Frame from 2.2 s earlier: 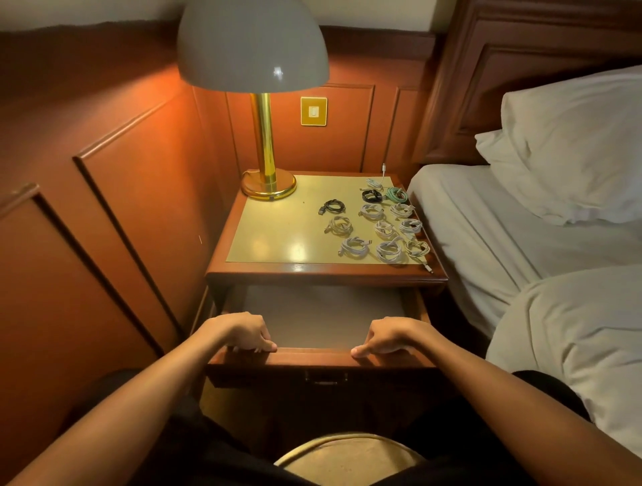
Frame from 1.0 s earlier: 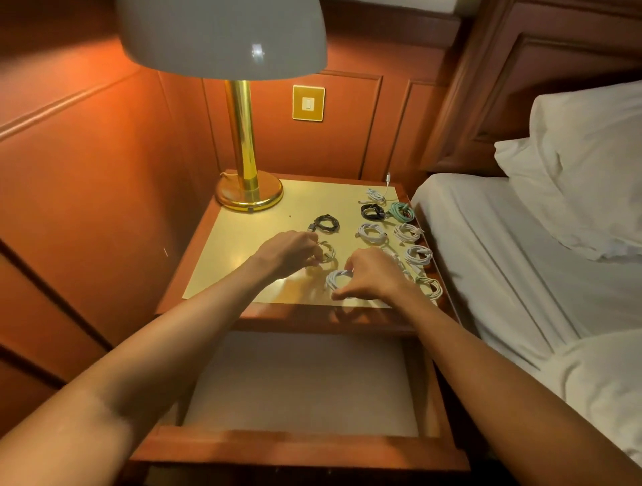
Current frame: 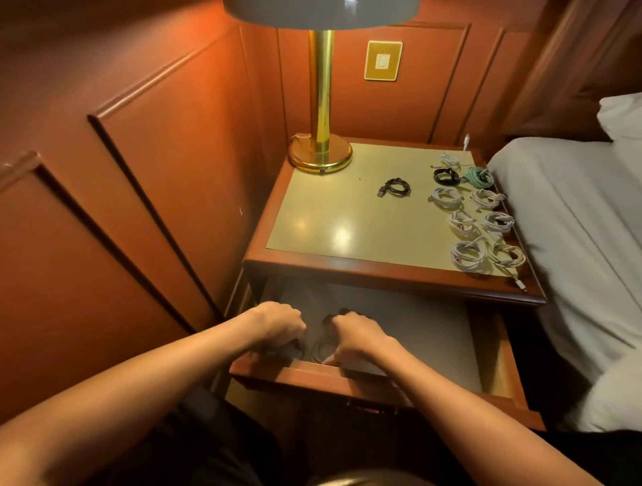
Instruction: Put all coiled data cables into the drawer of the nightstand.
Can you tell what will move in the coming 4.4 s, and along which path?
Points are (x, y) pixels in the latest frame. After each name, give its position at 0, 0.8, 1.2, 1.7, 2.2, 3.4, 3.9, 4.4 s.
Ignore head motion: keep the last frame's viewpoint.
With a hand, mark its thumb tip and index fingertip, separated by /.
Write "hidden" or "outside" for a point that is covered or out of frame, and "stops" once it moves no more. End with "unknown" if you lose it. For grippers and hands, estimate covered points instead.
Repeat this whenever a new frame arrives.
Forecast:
coiled black cable: (396, 187) (401, 188) (389, 229) (360, 357) stops
coiled white cable: (467, 256) (465, 254) (438, 282) (391, 359) stops
coiled white cable: (462, 222) (462, 222) (462, 222) (462, 222) (462, 222) (426, 353) (414, 369) (422, 374)
coiled cream cable: (507, 256) (507, 256) (507, 256) (507, 256) (507, 256) (482, 333) (455, 371) (448, 372)
left hand: (286, 343)/(295, 345) (415, 200)/(404, 178) (400, 242)/(405, 221) (354, 350)/(378, 348) (399, 335)/(400, 327) (424, 368)/(427, 354) (406, 363)/(402, 367) (432, 324)/(439, 328)
right hand: (326, 363)/(329, 332) (457, 269)/(462, 238) (424, 299)/(428, 261) (388, 374)/(395, 349) (449, 303)/(452, 291) (498, 341)/(494, 342) (467, 363)/(466, 366) (480, 346)/(472, 348)

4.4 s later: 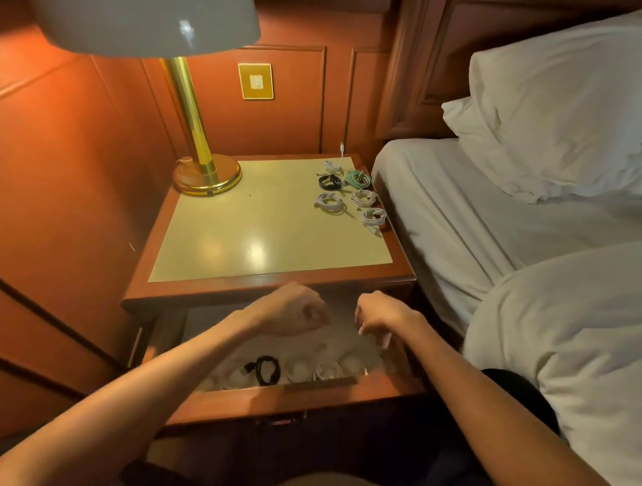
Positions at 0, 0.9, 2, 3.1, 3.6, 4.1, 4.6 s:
coiled white cable: (330, 203) (324, 206) (323, 336) stops
coiled white cable: (373, 216) (377, 221) (352, 331) stops
coiled black cable: (330, 182) (330, 182) (330, 182) (329, 183) (285, 266) (267, 335) (264, 330)
coiled white cable: (364, 198) (364, 198) (364, 198) (361, 199) (330, 286) (297, 332) (297, 332)
left hand: (321, 322)/(329, 323) (338, 209)/(319, 202) (318, 346)/(309, 334) (342, 185)/(321, 181) (285, 284)/(279, 256) (270, 351)/(266, 327) (288, 285)/(296, 282)
right hand: (369, 331)/(364, 334) (362, 226)/(378, 224) (355, 337)/(359, 329) (351, 202)/(371, 200) (316, 299)/(337, 279) (299, 344)/(310, 337) (318, 265)/(328, 255)

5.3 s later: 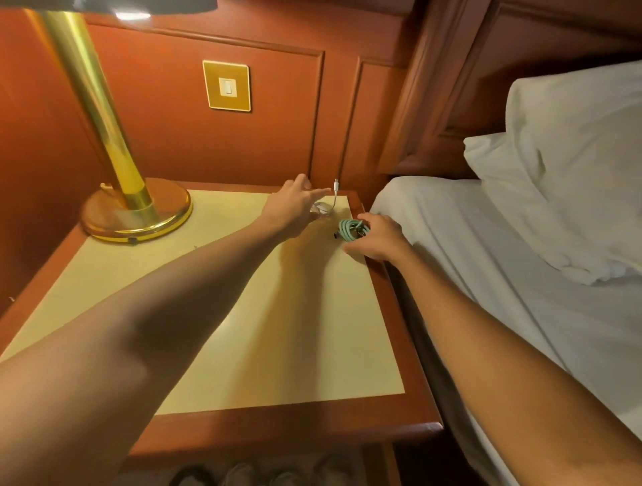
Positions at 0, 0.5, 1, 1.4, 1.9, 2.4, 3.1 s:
wooden nightstand drawer: (261, 473) (261, 473) (261, 473) (261, 473) (261, 473) outside (247, 398)
small white cable with protruding plug: (322, 207) (270, 233) outside outside hidden hidden hidden
coiled green cable: (353, 229) (338, 268) outside outside outside outside hidden
left hand: (320, 217)/(327, 189) (256, 251)/(257, 246) outside outside outside outside outside/(107, 369)
right hand: (342, 246)/(359, 218) (322, 287)/(345, 251) outside outside outside outside (335, 443)/(311, 367)

